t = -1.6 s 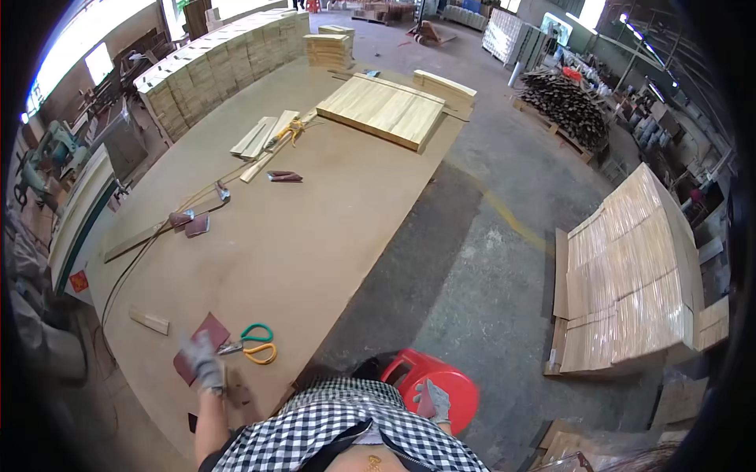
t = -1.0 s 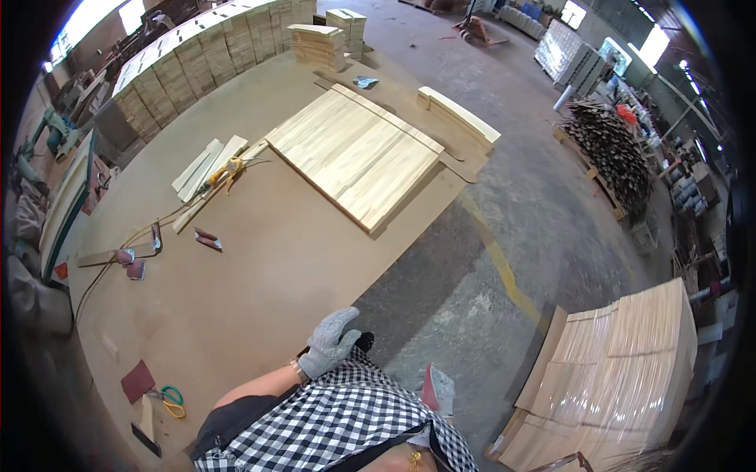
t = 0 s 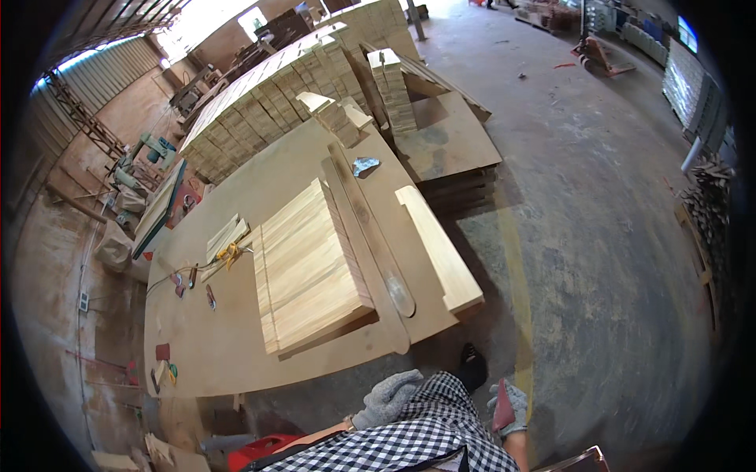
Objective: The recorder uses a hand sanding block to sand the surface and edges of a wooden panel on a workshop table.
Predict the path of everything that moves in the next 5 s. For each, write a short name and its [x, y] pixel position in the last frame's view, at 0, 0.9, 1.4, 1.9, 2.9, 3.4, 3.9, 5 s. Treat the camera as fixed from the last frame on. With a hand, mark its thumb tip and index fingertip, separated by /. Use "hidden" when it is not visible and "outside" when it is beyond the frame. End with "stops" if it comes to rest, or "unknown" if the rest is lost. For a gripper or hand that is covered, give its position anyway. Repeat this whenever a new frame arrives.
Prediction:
folded reddish-brown sandpaper block: [503, 407] [529, 334] [538, 308] [506, 209] [431, 211] [432, 203] [443, 205] hidden
left hand: [409, 389]/[414, 374] [530, 296]/[519, 294] [499, 368]/[491, 364] [466, 329]/[461, 316] [439, 334]/[429, 334] [464, 351]/[454, 352] [471, 325]/[458, 340] [412, 333]/[408, 328]
right hand: [504, 383]/[497, 392] [519, 314]/[514, 323] [530, 287]/[525, 293] [480, 180]/[479, 194] [396, 196]/[405, 206] [400, 191]/[405, 200] [409, 187]/[414, 199] [505, 215]/[512, 225]

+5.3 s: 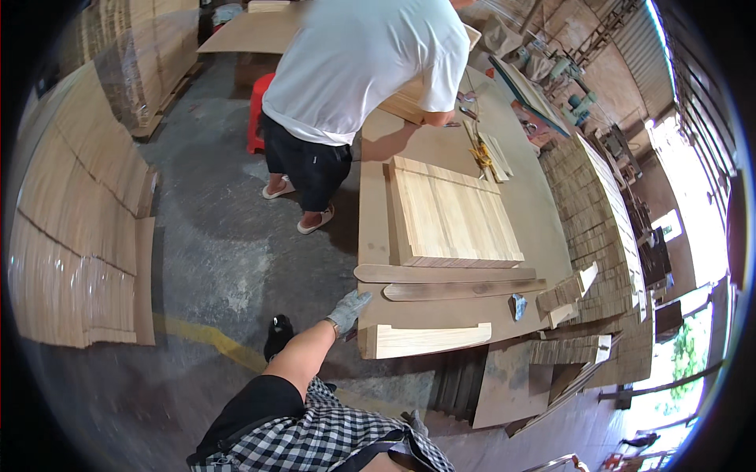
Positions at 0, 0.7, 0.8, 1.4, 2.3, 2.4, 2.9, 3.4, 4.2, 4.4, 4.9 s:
folded reddish-brown sandpaper block: hidden hidden hidden hidden hidden hidden [340, 267] [394, 268] hidden hidden hidden
left hand: [372, 293]/[374, 292] [291, 268]/[296, 268] [298, 254]/[303, 253] [394, 160]/[391, 150] unknown
right hand: [417, 411]/[401, 414] [340, 409]/[336, 409] [329, 406]/[326, 405] [286, 359]/[286, 360] [311, 314]/[297, 324] [314, 313]/[302, 319] [370, 283]/[359, 283] [411, 274]/[402, 283] [419, 293]/[413, 306] [422, 298]/[418, 308] [520, 284]/[520, 293]

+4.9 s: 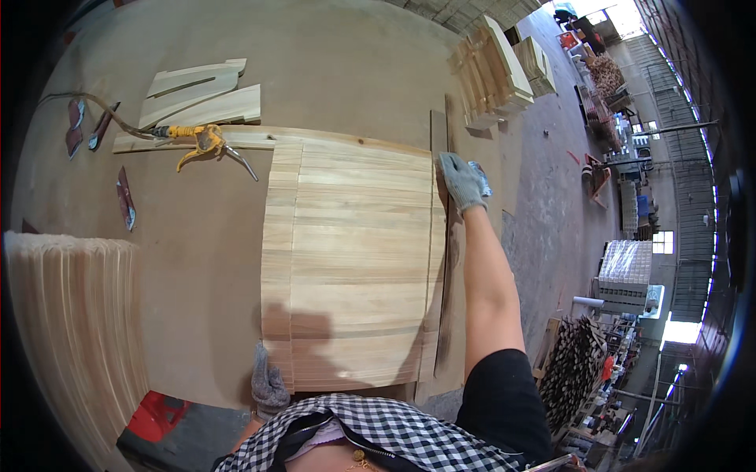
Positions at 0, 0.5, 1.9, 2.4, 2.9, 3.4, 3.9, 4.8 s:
folded reddish-brown sandpaper block: hidden hidden hidden hidden hidden [431, 192] [437, 245] [428, 240]
left hand: [273, 370]/[263, 352] [266, 376]/[256, 359] [265, 371]/[254, 352] [245, 192]/[240, 172] [268, 180]/[253, 152] [267, 184]/[249, 154] [256, 212]/[239, 176] [257, 215]/[239, 186]
right hand: [446, 164]/[448, 160] [435, 166]/[437, 158] [439, 160]/[438, 162] [430, 162]/[423, 155] [434, 162]/[419, 160] [448, 170]/[435, 167] [442, 228]/[440, 218] [438, 224]/[430, 216]

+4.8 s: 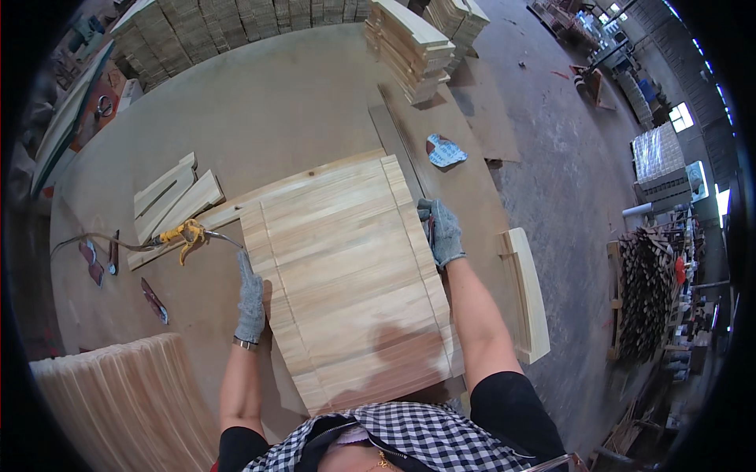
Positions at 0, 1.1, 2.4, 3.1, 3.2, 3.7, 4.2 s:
folded reddish-brown sandpaper block: [430, 229] [419, 175] hidden hidden hidden [428, 186] [496, 345]
left hand: [259, 274]/[238, 254] [255, 237]/[238, 216] [254, 239]/[236, 216] [253, 238]/[236, 217] [253, 239]/[236, 217] [255, 233]/[237, 211] [262, 261]/[249, 243]
right hand: [432, 209]/[423, 204] [417, 165]/[415, 155] [399, 168]/[396, 155] [398, 162]/[395, 157] [399, 162]/[398, 158] [433, 155]/[419, 158] [503, 325]/[492, 323]

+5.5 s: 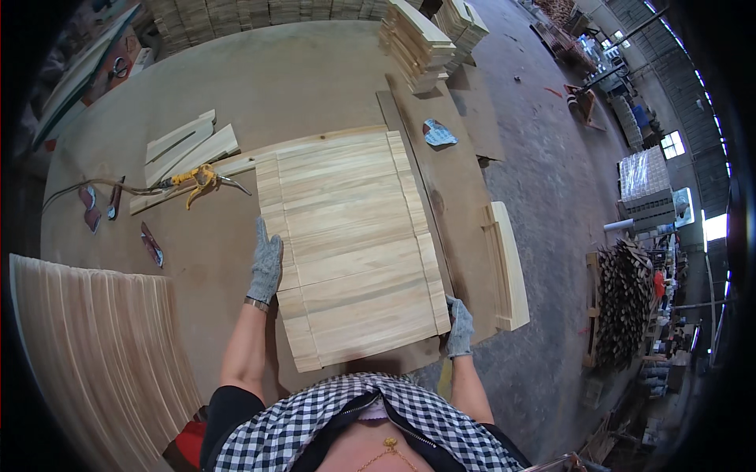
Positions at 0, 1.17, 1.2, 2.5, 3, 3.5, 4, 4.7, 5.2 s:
folded reddish-brown sandpaper block: hidden hidden hidden hidden hidden hidden hidden [444, 326] [459, 327]
left hand: [277, 239]/[260, 220] [256, 211]/[253, 198] [261, 210]/[254, 195] [271, 193]/[252, 175] [255, 246]/[249, 232] [273, 258]/[254, 241] [280, 285]/[262, 267] [283, 307]/[267, 288] [292, 330]/[275, 310]
right hand: [457, 301]/[444, 297] [457, 297]/[440, 296] [457, 297]/[440, 296] [453, 303]/[439, 299] [449, 302]/[438, 295] [447, 298]/[437, 293] [449, 299]/[438, 294] [450, 296]/[437, 291] [474, 291]/[454, 291]

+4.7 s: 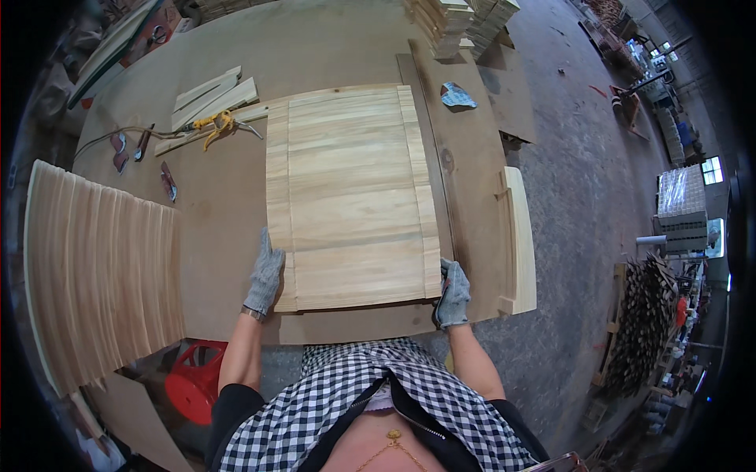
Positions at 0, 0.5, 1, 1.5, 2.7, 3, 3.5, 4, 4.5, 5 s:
folded reddish-brown sandpaper block: [441, 301] [459, 306] [460, 326] [441, 331] hidden hidden [434, 327] [383, 350] [369, 346] [363, 337]
left hand: [278, 252]/[268, 232] [283, 276]/[271, 255] [286, 270]/[273, 247] [292, 268]/[278, 248] [295, 297]/[285, 277] [296, 300]/[286, 277] [306, 300]/[286, 272] [376, 351]/[375, 341] [365, 359]/[363, 342] [357, 357]/[353, 347]
right hand: [452, 268]/[441, 262] [480, 269]/[459, 266] [485, 293]/[463, 290] [464, 301]/[446, 298] [447, 284]/[453, 274] [447, 283]/[455, 273] [457, 290]/[455, 283] [400, 319]/[398, 306] [384, 313]/[381, 309] [380, 305]/[374, 303]

